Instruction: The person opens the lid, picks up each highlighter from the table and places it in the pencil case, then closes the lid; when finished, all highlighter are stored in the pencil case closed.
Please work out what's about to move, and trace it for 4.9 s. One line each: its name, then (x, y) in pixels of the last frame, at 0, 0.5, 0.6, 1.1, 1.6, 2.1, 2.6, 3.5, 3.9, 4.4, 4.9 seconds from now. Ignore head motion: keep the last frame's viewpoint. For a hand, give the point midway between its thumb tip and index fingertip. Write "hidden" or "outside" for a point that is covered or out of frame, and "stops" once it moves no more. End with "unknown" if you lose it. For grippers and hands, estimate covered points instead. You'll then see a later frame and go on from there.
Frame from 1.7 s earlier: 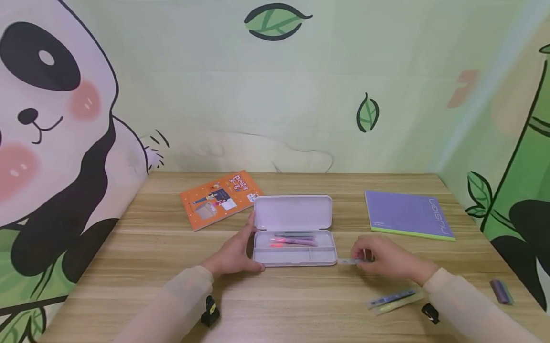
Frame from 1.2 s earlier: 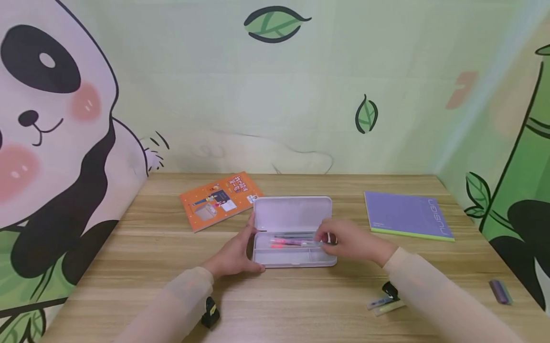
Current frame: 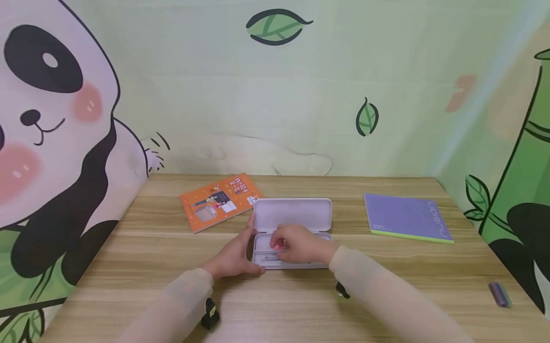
blue highlighter: (385, 302) (385, 302) (385, 302) (385, 302) (385, 302) (390, 301) (387, 296) (324, 252) (294, 241) (279, 253) (280, 260)
right hand: (272, 245) (295, 241) (302, 242) (340, 256) (365, 281) (372, 288) (369, 288) (315, 247) (291, 238) (272, 245) (276, 245)

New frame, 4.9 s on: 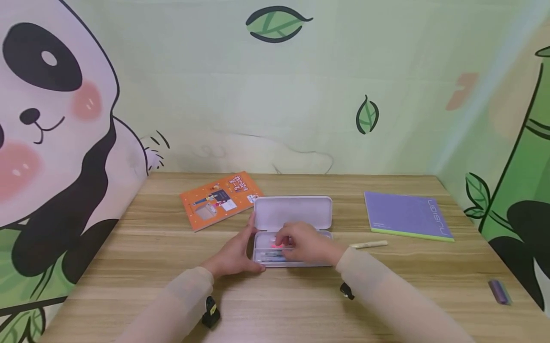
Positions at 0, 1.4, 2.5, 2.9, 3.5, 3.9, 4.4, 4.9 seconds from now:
yellow highlighter: (369, 245) (357, 233) (357, 228) (348, 226) (295, 246) (278, 253) (278, 256) (281, 258)
right hand: (277, 243) (339, 225) (345, 225) (333, 223) (288, 241) (271, 246) (271, 244) (282, 242)

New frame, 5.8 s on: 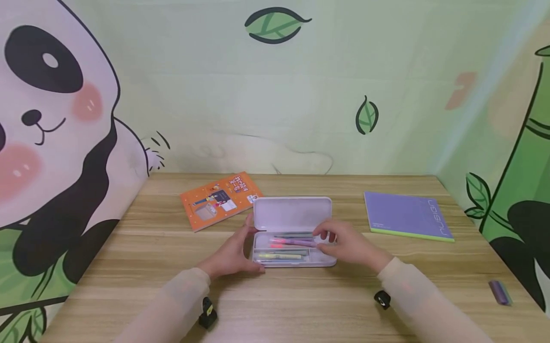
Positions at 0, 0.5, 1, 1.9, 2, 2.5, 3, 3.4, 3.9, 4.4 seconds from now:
lavender pencil case: (293, 233) (293, 233) (294, 234) (294, 237) (294, 237) (294, 239) (295, 244) (295, 252) stops
left hand: (258, 233) (256, 225) (257, 204) (267, 198) (267, 199) (268, 201) (269, 211) (272, 229) (274, 251) (273, 257)
right hand: (309, 235) (324, 221) (323, 201) (310, 198) (310, 198) (310, 200) (310, 210) (307, 230) (304, 252) (304, 257)

